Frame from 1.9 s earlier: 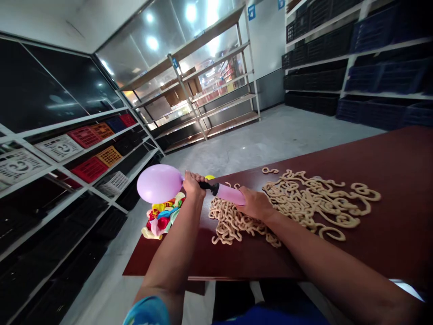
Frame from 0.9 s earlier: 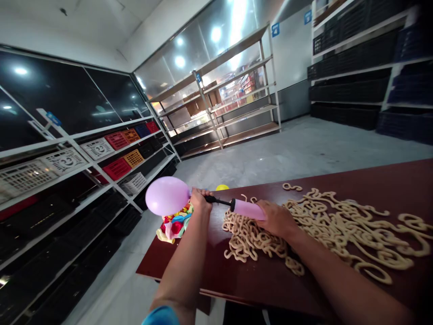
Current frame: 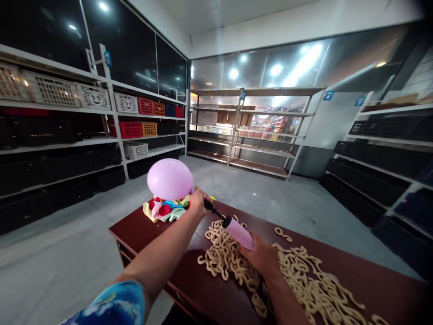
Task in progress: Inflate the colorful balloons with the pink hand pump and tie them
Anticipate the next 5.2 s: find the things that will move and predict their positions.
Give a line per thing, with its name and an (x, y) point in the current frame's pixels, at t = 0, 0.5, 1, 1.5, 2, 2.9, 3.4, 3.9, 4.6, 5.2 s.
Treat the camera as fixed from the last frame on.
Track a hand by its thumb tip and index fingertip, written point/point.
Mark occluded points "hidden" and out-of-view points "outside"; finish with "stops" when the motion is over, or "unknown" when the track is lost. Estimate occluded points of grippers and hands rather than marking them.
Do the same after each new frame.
pink balloon: (170, 179) (172, 186) (153, 175) (181, 188) (156, 164) (154, 165) (180, 193) (157, 170) (153, 176) (165, 198)
pink hand pump: (237, 232) (234, 234) (236, 233) (236, 235) (234, 233) (236, 232) (235, 233) (235, 233) (232, 234) (230, 238)
left hand: (199, 185)/(200, 194) (201, 191)/(203, 201) (184, 179)/(186, 188) (206, 194)/(210, 204) (184, 174)/(185, 182) (186, 173)/(189, 181) (207, 192)/(212, 200) (190, 176)/(193, 184) (185, 182)/(188, 190) (200, 199)/(204, 211)
right hand: (246, 244)/(247, 234) (243, 246)/(245, 239) (244, 244)/(246, 235) (241, 245)/(244, 238) (243, 245)/(245, 236) (242, 244)/(246, 237) (241, 245)/(244, 237) (241, 245)/(244, 237) (240, 246)/(242, 237) (228, 246)/(232, 223)

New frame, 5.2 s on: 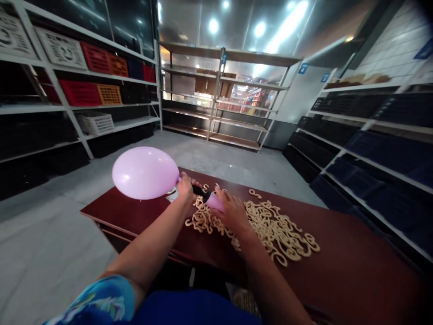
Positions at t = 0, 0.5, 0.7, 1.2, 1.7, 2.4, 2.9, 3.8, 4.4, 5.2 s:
pink balloon: (145, 172) (158, 166) (199, 162) (240, 163) (198, 160) (218, 157) (203, 158) (218, 178) (216, 158) (234, 161)
pink hand pump: (215, 202) (253, 217) (275, 238) (257, 226) stops
beige curly tie: hidden hidden hidden hidden (215, 187) (214, 191) (216, 183) (204, 178) (208, 181) (209, 184)
left hand: (185, 171)/(189, 182) (187, 178)/(189, 187) (203, 189)/(201, 194) (219, 199)/(219, 203) (202, 178)/(201, 179) (199, 174)/(201, 178) (206, 176)/(209, 180) (213, 184)/(210, 189) (209, 179)/(206, 186) (209, 180)/(208, 188)
right hand: (214, 209)/(217, 189) (251, 220)/(248, 206) (236, 212)/(238, 205) (216, 190)/(216, 189) (216, 189)/(218, 193) (213, 193)/(215, 197) (224, 184)/(222, 187) (212, 155)/(208, 161) (216, 185)/(213, 187) (213, 190)/(213, 193)

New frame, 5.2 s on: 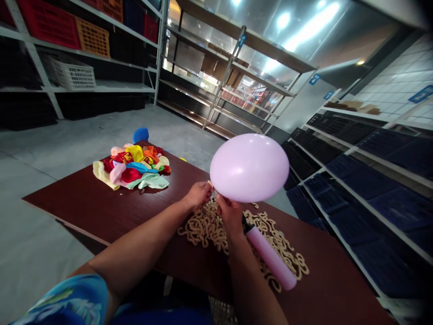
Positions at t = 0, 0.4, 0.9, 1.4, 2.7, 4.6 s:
pink balloon: (249, 168) (228, 162) (221, 170) (219, 166) (214, 175) hidden
beige curly tie: (212, 188) (215, 192) (217, 194) (221, 195) (226, 201) hidden
left hand: (213, 184)/(210, 192) (214, 188)/(214, 194) (217, 194)/(215, 199) (220, 192)/(221, 199) (228, 206)/(220, 212) unknown
right hand: (217, 197)/(215, 199) (219, 198)/(217, 196) (219, 197)/(219, 200) (222, 195)/(224, 197) (233, 193)/(232, 197) (216, 201)/(215, 194)

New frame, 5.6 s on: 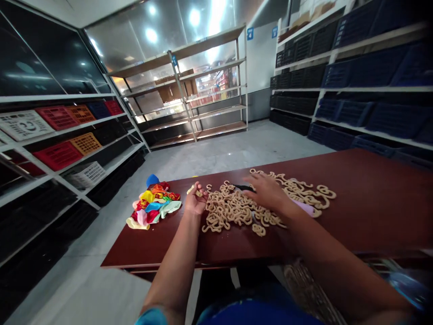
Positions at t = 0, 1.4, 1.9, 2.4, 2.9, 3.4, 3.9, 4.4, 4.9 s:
pink hand pump: (291, 201) (227, 201) (215, 195) (217, 191) (220, 185) stops
pale yellow balloon: (192, 189) (185, 195) (176, 198) (169, 189) (150, 155) (157, 152) (163, 153) (129, 131) (169, 155)
left hand: (198, 185)/(198, 184) (194, 186)/(192, 185) (177, 186)/(183, 187) (174, 172)/(178, 184) (168, 150)/(170, 160) (177, 147)/(179, 159) (182, 149)/(185, 160) (160, 131)/(160, 142) (190, 151)/(193, 163)
right hand: (245, 193)/(243, 182) (232, 211)/(229, 196) (224, 202)/(223, 190) (224, 200)/(225, 188) (228, 195)/(228, 184) stops

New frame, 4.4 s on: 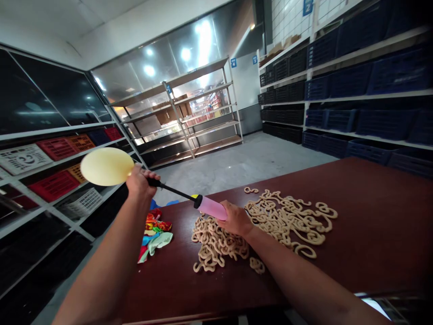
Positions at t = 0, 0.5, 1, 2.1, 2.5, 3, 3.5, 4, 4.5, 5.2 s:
pale yellow balloon: (108, 167) (153, 185) (105, 169) (137, 184) (122, 177) (135, 179) (101, 172) (145, 180) (84, 165) (120, 180)
left hand: (142, 162)/(143, 173) (176, 179)/(179, 191) (142, 168)/(141, 177) (166, 179)/(168, 190) (158, 176)/(158, 186) (167, 177)/(169, 187) (147, 172)/(145, 182) (176, 180)/(178, 190) (139, 167)/(138, 177) (163, 180)/(162, 191)

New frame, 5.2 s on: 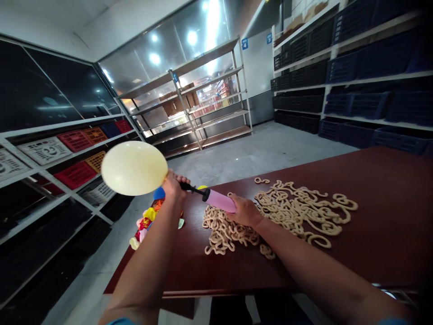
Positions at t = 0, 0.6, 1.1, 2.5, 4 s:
pale yellow balloon: (134, 168) (147, 169) (102, 157) (156, 170) (125, 191)
left hand: (174, 169)/(173, 179) (184, 169)/(185, 180) (152, 160)/(151, 170) (189, 171)/(191, 181) (163, 181)/(167, 190)

